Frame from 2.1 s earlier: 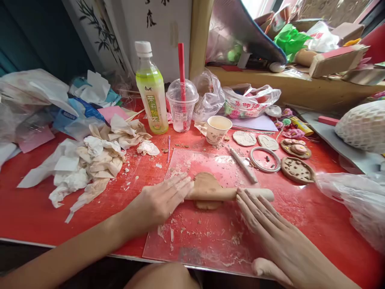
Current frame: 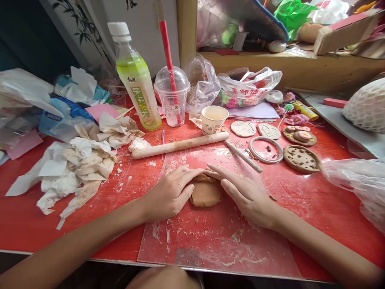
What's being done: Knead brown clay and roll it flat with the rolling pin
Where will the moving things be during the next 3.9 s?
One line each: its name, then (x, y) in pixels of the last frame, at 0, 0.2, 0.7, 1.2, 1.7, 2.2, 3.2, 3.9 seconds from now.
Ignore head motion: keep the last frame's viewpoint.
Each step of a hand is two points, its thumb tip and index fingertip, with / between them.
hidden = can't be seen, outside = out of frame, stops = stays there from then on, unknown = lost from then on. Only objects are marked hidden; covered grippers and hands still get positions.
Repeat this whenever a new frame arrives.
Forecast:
left hand: (193, 185)/(206, 172) (190, 185)/(205, 177) (192, 188)/(206, 178) (196, 195)/(206, 176) (205, 211)/(212, 182) (207, 213)/(207, 182) (204, 192)/(206, 181) (204, 199)/(199, 180)
right hand: (220, 183)/(205, 164) (229, 179)/(209, 166) (224, 181)/(206, 168) (222, 183)/(206, 170) (232, 173)/(215, 162) (208, 205)/(201, 171) (208, 193)/(198, 169) (207, 198)/(201, 164)

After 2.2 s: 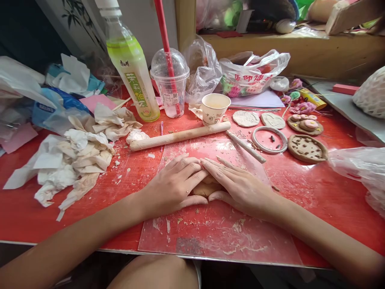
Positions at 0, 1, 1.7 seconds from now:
lump of brown clay: (208, 186) (210, 179) (209, 178)
left hand: (208, 204)/(207, 173) (205, 183)/(206, 172) (204, 190)/(200, 171)
right hand: (209, 196)/(201, 162) (208, 184)/(198, 160) (208, 189)/(202, 155)

